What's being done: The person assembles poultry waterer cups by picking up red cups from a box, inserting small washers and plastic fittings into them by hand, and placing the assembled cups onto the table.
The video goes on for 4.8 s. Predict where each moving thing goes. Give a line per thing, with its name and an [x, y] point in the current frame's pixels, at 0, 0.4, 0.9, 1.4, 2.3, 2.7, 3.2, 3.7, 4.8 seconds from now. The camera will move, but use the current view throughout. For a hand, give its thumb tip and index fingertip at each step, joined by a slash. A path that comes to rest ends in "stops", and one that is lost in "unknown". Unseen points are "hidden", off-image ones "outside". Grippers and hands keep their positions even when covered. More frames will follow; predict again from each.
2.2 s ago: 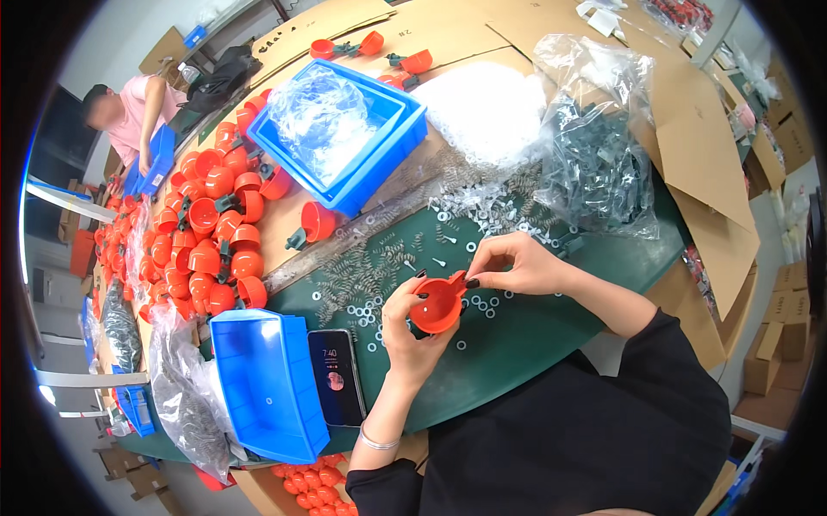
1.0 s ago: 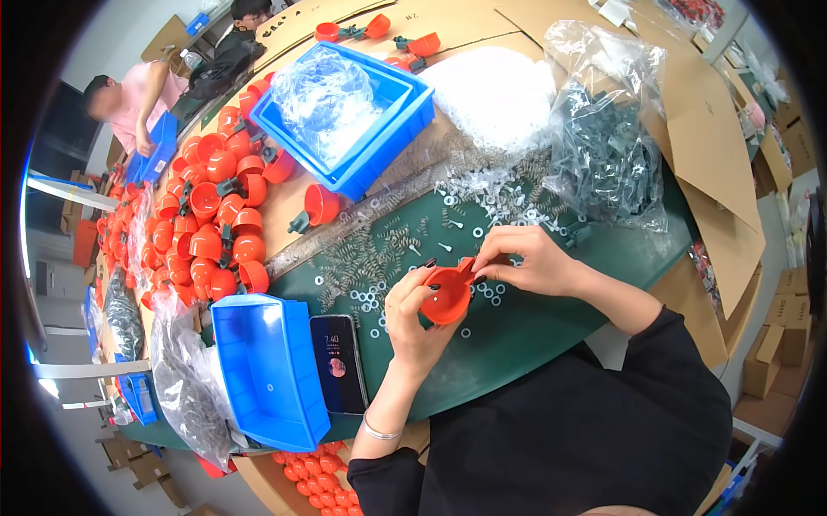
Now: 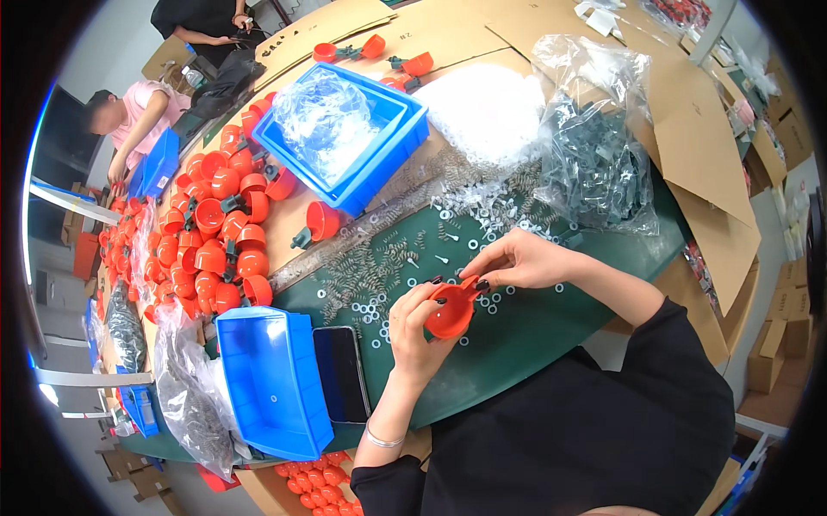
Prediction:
red plastic waterer cup: [450, 311] [442, 303] [446, 302] [443, 300] [440, 309] [439, 315] [443, 318] [459, 318] [476, 327]
dark green plastic fitting: hidden hidden hidden hidden hidden hidden [614, 224] [587, 265] [503, 309]
left hand: [462, 316]/[437, 302] [457, 310]/[428, 295] [458, 311]/[432, 293] [459, 311]/[432, 290] [458, 322]/[427, 303] [462, 328]/[425, 308] [465, 330]/[433, 309] [472, 334]/[451, 300] [496, 343]/[476, 306]
right hand: [486, 283]/[466, 279] [465, 220]/[459, 213] [475, 238]/[468, 231] [475, 244]/[476, 238] [491, 286]/[478, 279] [556, 265]/[557, 251] [610, 232]/[615, 216] [582, 273]/[567, 256] [513, 321]/[497, 302]

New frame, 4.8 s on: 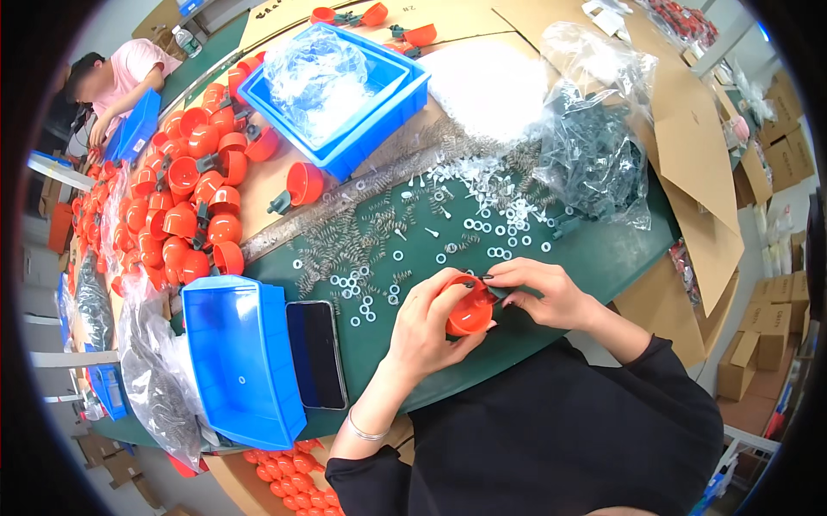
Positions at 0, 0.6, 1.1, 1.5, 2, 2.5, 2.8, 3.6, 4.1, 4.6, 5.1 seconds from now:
red plastic waterer cup: [468, 307] [424, 276] [126, 190] hidden hidden hidden hidden hidden hidden hidden hidden
red plastic waterer cup: hidden hidden hidden hidden hidden hidden [209, 504] [423, 282] [426, 284] [426, 285] [430, 292]
dark green plastic fitting: [496, 289] [463, 264] hidden hidden hidden hidden hidden hidden hidden hidden hidden
left hand: [487, 325]/[471, 282] [452, 288]/[415, 248] [103, 210]/[127, 197] [135, 472]/[118, 456] [291, 446]/[274, 456] [254, 463]/[238, 469] outside/[188, 498] [437, 296]/[405, 270] [440, 298]/[411, 271] [441, 298]/[415, 274] [442, 302]/[421, 276]
right hand: [505, 303]/[491, 281] [473, 282]/[463, 264] [455, 301]/[438, 279] [477, 291]/[456, 279] [461, 303]/[441, 295] [438, 240]/[445, 232] [434, 240]/[442, 233] [464, 262]/[458, 265] [462, 270]/[456, 269] [462, 270]/[448, 261] [443, 246]/[433, 248]

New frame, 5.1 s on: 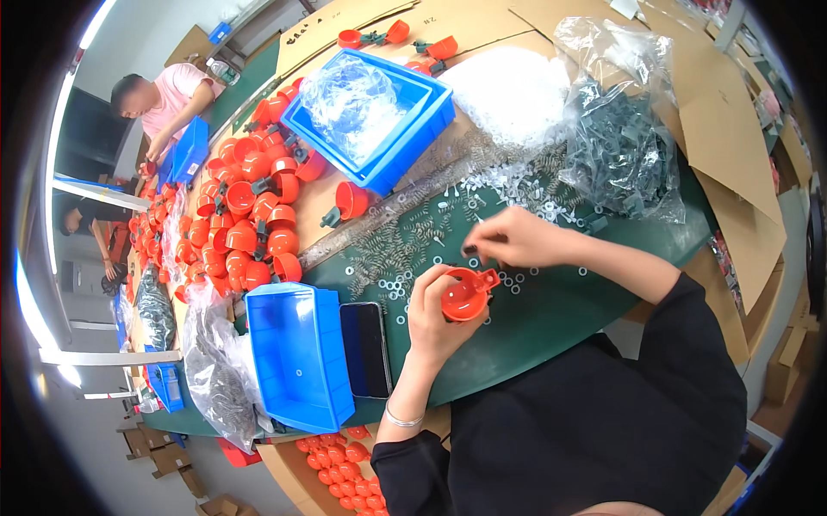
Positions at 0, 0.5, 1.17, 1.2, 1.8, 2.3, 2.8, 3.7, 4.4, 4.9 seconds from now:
red plastic waterer cup: [464, 294] [487, 311] stops
dark green plastic fitting: [596, 226] [596, 226] [596, 226] [596, 226] [596, 226] [596, 226] [596, 226] [596, 226] [576, 230] [551, 254]
left hand: [480, 302]/[457, 279] [457, 281]/[442, 265] [448, 285]/[456, 303] [447, 286]/[459, 308] [452, 286]/[455, 310] [444, 299]/[426, 312] [489, 325]/[483, 281] stops
right hand: [480, 250]/[472, 253] [464, 238]/[458, 230] [476, 286]/[465, 281] [478, 288]/[466, 284] [471, 282]/[477, 280] [535, 297]/[521, 292] [532, 305]/[525, 297] [535, 310]/[522, 288] [587, 247]/[594, 235] [562, 265]/[548, 250]

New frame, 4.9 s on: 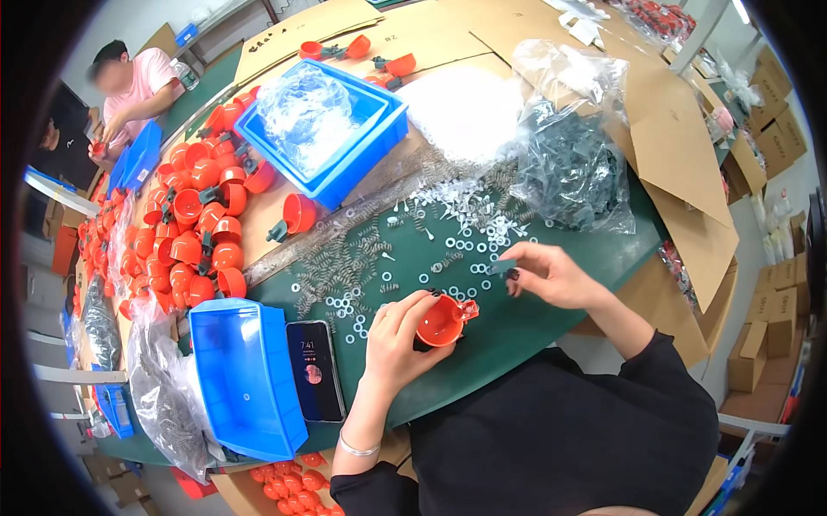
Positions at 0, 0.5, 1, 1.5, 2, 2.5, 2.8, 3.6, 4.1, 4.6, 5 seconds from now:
red plastic waterer cup: [439, 320] [437, 320] [439, 325] [443, 326] [426, 318] [173, 282] hidden hidden hidden hidden hidden
red plastic waterer cup: hidden hidden hidden hidden hidden hidden hidden hidden [265, 512] [331, 367] [395, 292]
dark green plastic fitting: [501, 267] [494, 284] [474, 309] [474, 306] [464, 298] hidden hidden hidden hidden hidden hidden
left hand: [445, 338]/[434, 299] [444, 336]/[433, 296] [449, 341]/[436, 298] [451, 345]/[442, 308] [449, 335]/[414, 302] [162, 282]/[167, 271] [88, 293]/[102, 274] [298, 459]/[280, 474] [259, 500]/outside [337, 385]/[286, 334] [413, 304]/[383, 265]
right hand: [512, 277]/[498, 264] [504, 279]/[481, 271] [489, 320]/[463, 295] [483, 318]/[469, 291] [465, 314]/[456, 303] [445, 322]/[424, 299] [442, 331]/[422, 322] [449, 338]/[424, 320] [454, 319]/[434, 307] [434, 324]/[434, 318] [486, 223]/[482, 235]

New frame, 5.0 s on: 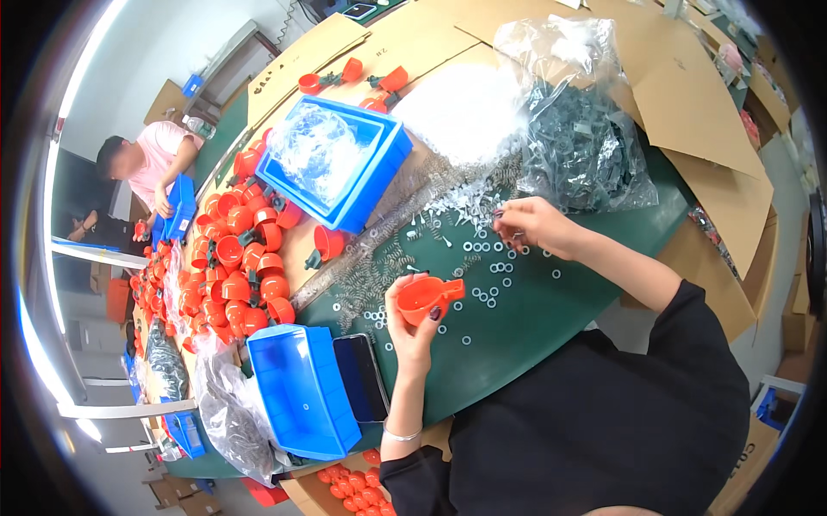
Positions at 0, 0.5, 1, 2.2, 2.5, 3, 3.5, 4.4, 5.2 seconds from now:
red plastic waterer cup: [421, 299] [443, 309] [450, 309] [452, 310] [453, 310] [447, 310] [447, 309] [453, 313] [453, 316]
left hand: [438, 309]/[408, 276] [462, 319]/[430, 290] [466, 322]/[440, 300] [469, 321]/[440, 301] [471, 322]/[441, 303] [467, 318]/[435, 302] [468, 317]/[436, 296] [470, 321]/[439, 307] [472, 325]/[443, 308]
right hand: [501, 219]/[499, 232] [487, 230]/[488, 227] [490, 282]/[494, 273] [483, 283]/[472, 280] [484, 286]/[472, 280] [474, 282]/[456, 269] [493, 278]/[447, 244] [494, 294]/[433, 259] [598, 210]/[589, 193]

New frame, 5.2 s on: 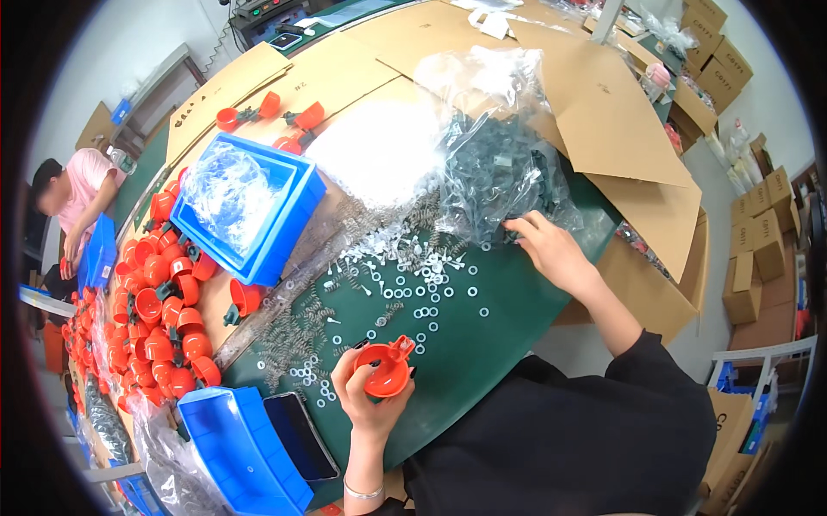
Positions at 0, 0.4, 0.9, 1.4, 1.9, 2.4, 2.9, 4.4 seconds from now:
red plastic waterer cup: [382, 369] [393, 372] [394, 365] [393, 371] [401, 373] [344, 367] [122, 359] hidden
dark green plastic fitting: [512, 232] [531, 256] [446, 330] [421, 346] [421, 343] [371, 343] hidden hidden
left hand: [404, 374]/[371, 364] [411, 378]/[384, 367] [413, 372]/[384, 358] [419, 373]/[388, 358] [431, 378]/[398, 367] [374, 365]/[330, 359] [109, 363]/[114, 345] outside
right hand: [522, 243]/[512, 227] [528, 262]/[529, 253] [460, 341]/[430, 328] [438, 349]/[403, 339] [435, 352]/[411, 335] [394, 357]/[371, 348] [385, 381]/[356, 372] [335, 324]/[341, 318]

